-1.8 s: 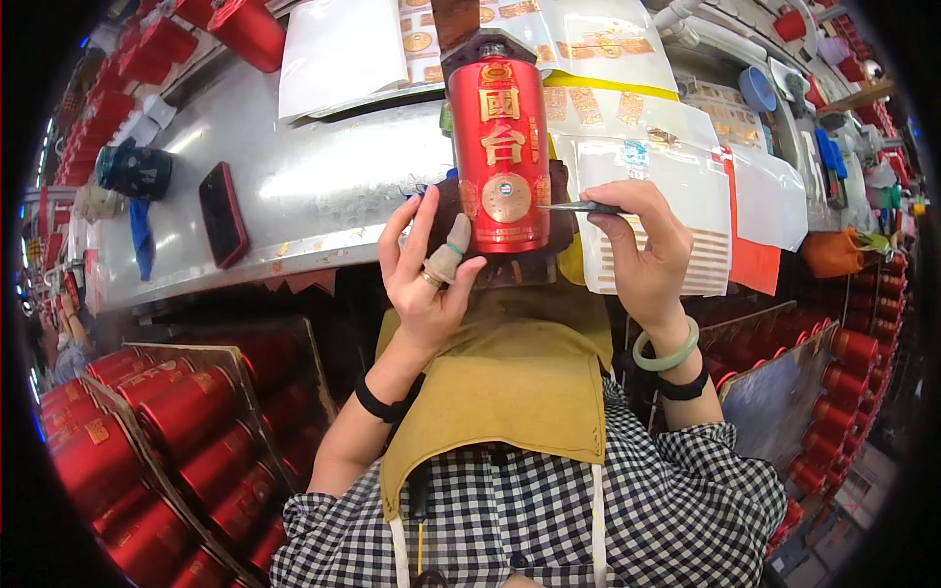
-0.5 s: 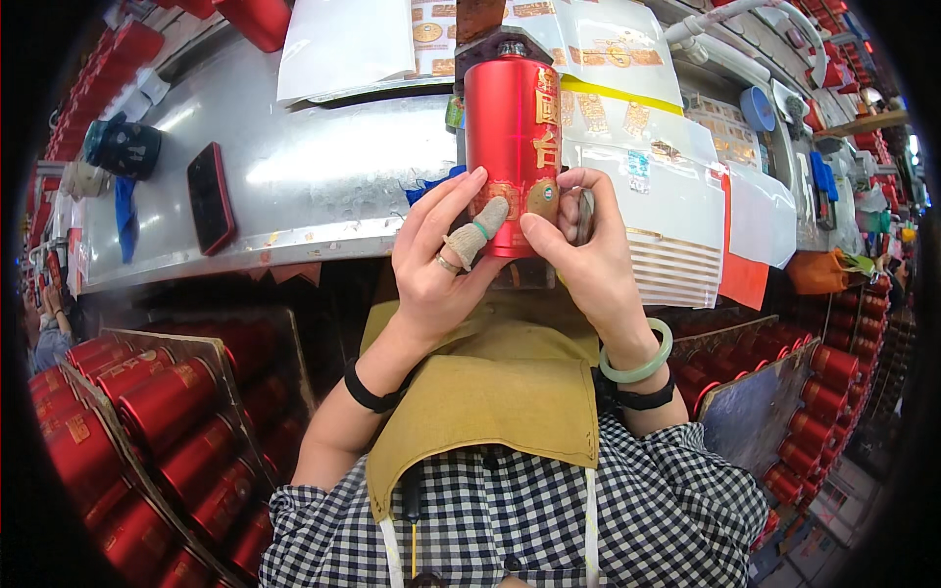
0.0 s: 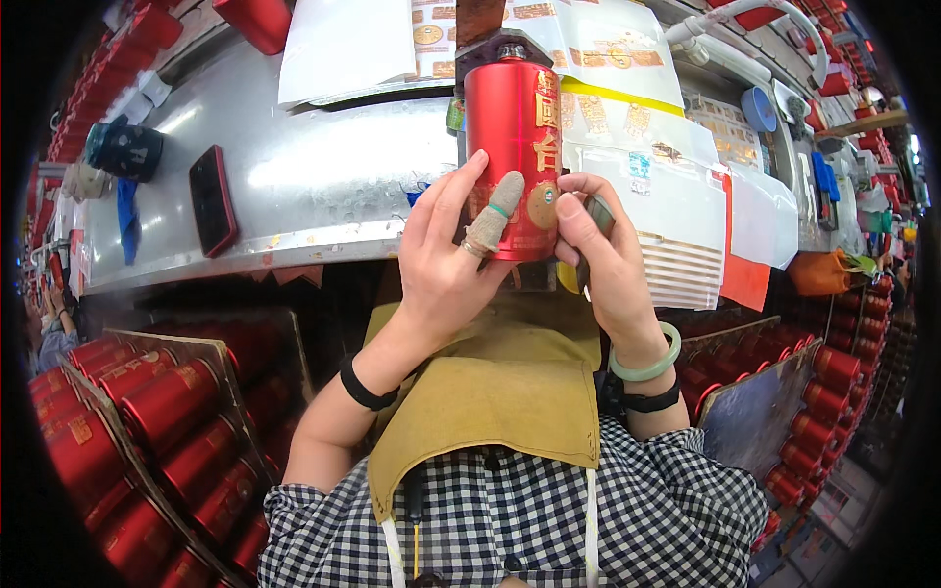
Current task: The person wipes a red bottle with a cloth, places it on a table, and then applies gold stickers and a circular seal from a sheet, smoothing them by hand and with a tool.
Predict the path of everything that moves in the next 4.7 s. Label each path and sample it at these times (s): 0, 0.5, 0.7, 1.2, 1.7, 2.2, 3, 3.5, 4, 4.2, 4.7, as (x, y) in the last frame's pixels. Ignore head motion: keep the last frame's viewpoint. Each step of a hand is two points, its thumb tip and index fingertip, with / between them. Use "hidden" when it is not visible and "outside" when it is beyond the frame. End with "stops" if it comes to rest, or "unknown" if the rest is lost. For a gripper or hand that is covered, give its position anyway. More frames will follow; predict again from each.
dark flat scraper: (594, 235) (601, 222) (598, 223) (613, 219) (578, 218) (591, 235) (580, 235) (581, 252) (579, 257) (578, 256) (582, 249)
left hand: (501, 242)/(523, 188) (505, 250)/(507, 185) (519, 261)/(525, 181) (507, 261)/(476, 175) (486, 222)/(469, 155) (513, 257)/(483, 164) (486, 219)/(473, 151) (503, 222)/(469, 138) (529, 231)/(490, 151) (529, 233)/(489, 154) (521, 221)/(479, 136)
right hand: (560, 203)/(557, 184) (603, 173)/(570, 154) (601, 168)/(562, 152) (598, 178)/(576, 158) (533, 226)/(551, 169) (558, 231)/(555, 190) (535, 250)/(544, 200) (579, 247)/(579, 225) (575, 248)/(573, 230) stops

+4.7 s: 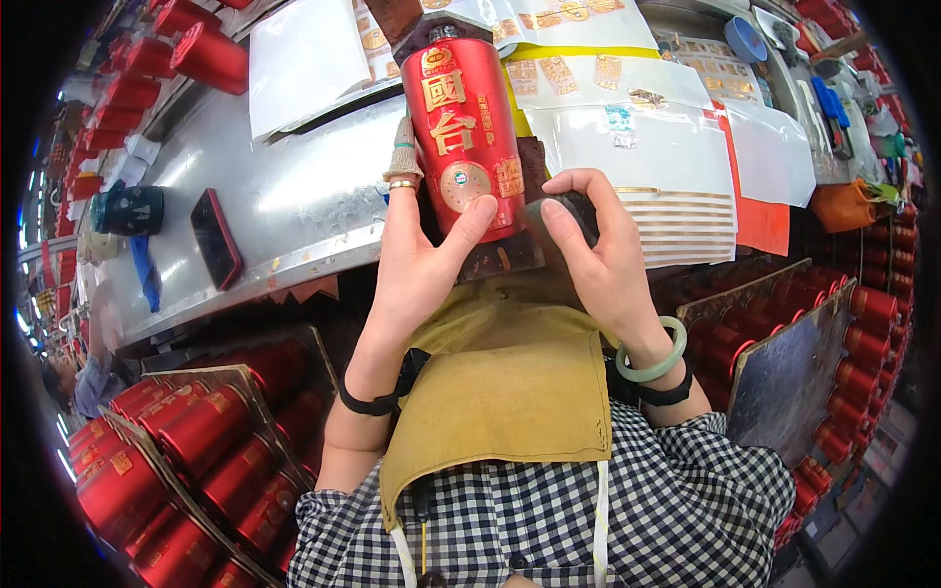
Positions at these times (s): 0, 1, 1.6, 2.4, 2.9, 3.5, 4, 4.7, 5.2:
dark flat scraper: (562, 218) (565, 214) (577, 206) (576, 196) hidden hidden (480, 122) (568, 116) (548, 173)
left hand: (485, 201)/(430, 125) (495, 192)/(423, 125) (499, 253)/(500, 219) (483, 245)/(464, 207) (502, 222)/(424, 145) (487, 231)/(416, 147) (477, 227)/(404, 149) (469, 226)/(463, 211) (469, 236)/(443, 205)
right hand: (549, 211)/(552, 194) (527, 209)/(542, 195) (587, 184)/(579, 163) (586, 179)/(585, 161) (519, 221)/(483, 216) (491, 256)/(460, 255) (524, 135)/(500, 133) (582, 122)/(581, 93) (558, 180)/(544, 165)

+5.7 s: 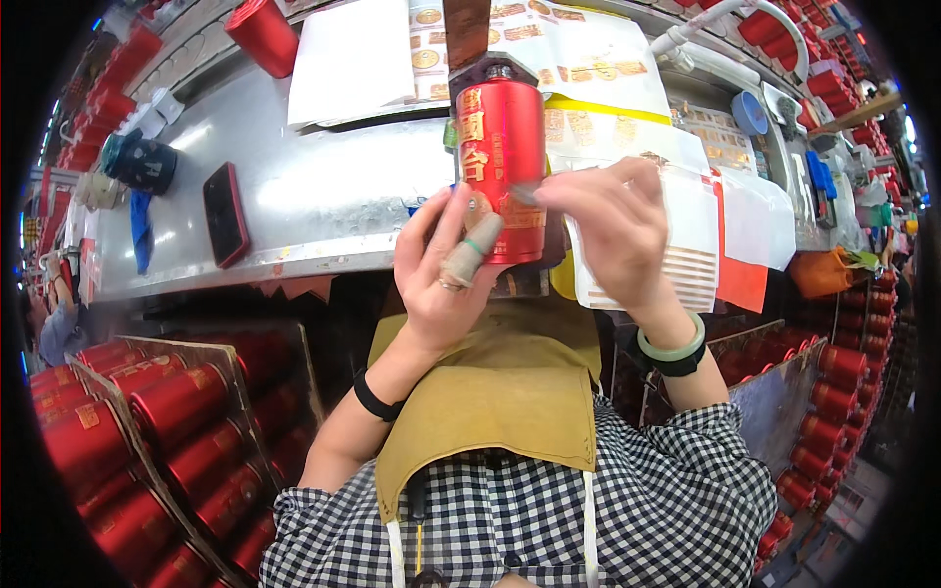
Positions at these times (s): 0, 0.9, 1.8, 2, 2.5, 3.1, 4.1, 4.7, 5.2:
dark flat scraper: (526, 193) (526, 157) (563, 115) (519, 202) (540, 278) (690, 236) (641, 261) (603, 265) (605, 262)
thin gold sticker strip: hidden hidden hidden hidden (673, 247) (673, 247) (582, 250) (529, 260) (530, 257)
left hand: (497, 253)/(483, 213) (511, 255)/(450, 180) (507, 259)/(448, 181) (506, 255)/(453, 174) (492, 254)/(471, 198) (487, 252)/(452, 189) (514, 252)/(463, 178) stops
right hand: (567, 215)/(547, 202) (549, 196)/(532, 180) (578, 132)/(562, 120) (561, 205)/(545, 194) (537, 280)/(546, 254) (672, 224)/(681, 227) (594, 258)/(595, 256) (560, 263)/(558, 257) (564, 258)/(563, 257)

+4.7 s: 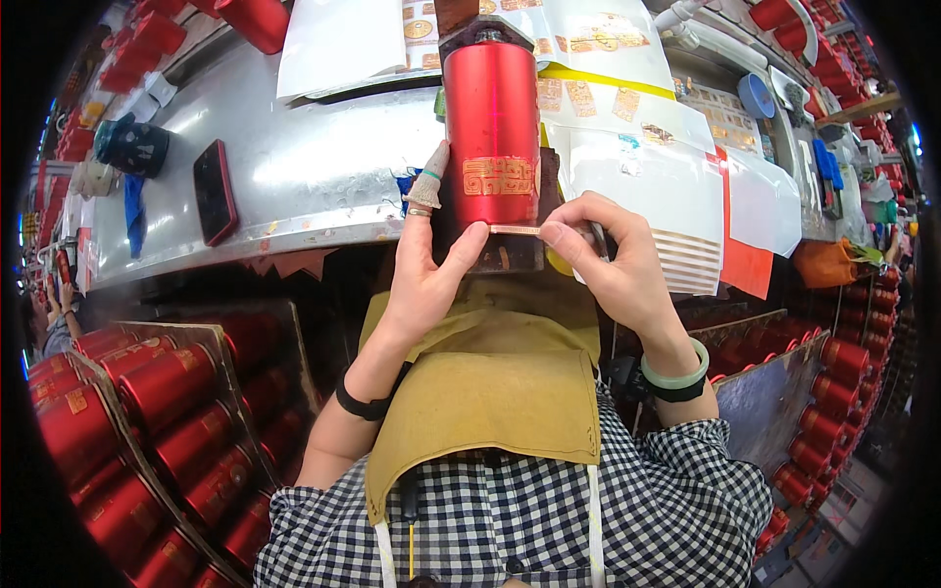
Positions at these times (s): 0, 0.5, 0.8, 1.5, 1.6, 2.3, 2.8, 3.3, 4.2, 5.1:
left hand: (484, 231)/(446, 150) (483, 225)/(446, 151) (472, 240)/(461, 195) (490, 228)/(486, 221) (484, 225)/(480, 218) (486, 231)/(481, 205) (480, 231)/(489, 227) (484, 233)/(493, 234) (469, 229)/(456, 204) (471, 228)/(457, 207)
right hand: (550, 235)/(548, 229) (554, 230)/(554, 229) (553, 231)/(553, 230) (547, 232)/(546, 231) (545, 233)/(546, 231) (544, 231)/(546, 231) (546, 229)/(550, 228) (541, 229)/(545, 229) (537, 228)/(541, 228) (531, 229)/(536, 226)

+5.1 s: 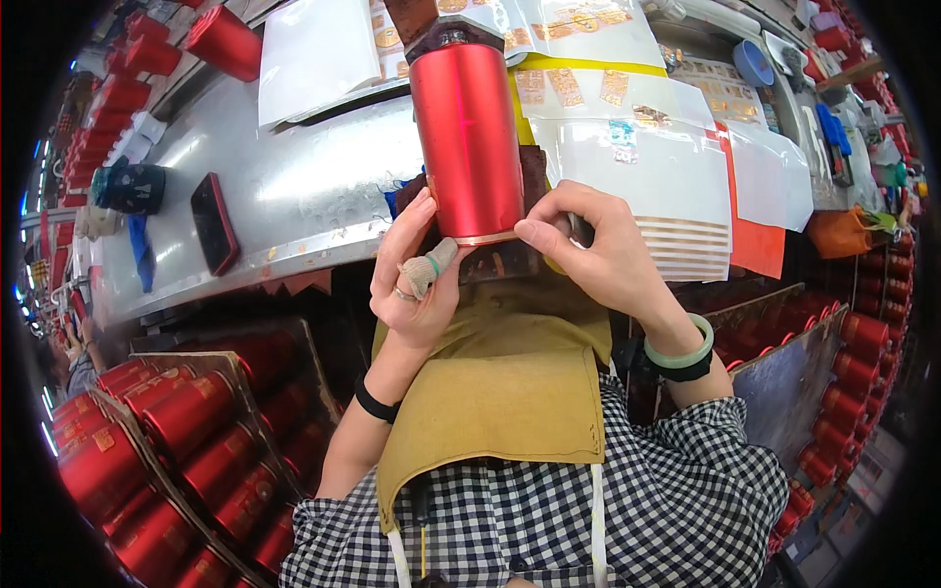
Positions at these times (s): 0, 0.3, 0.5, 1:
left hand: (466, 235)/(449, 216) (481, 231)/(461, 213) (471, 239)/(430, 204) (479, 233)/(476, 222)

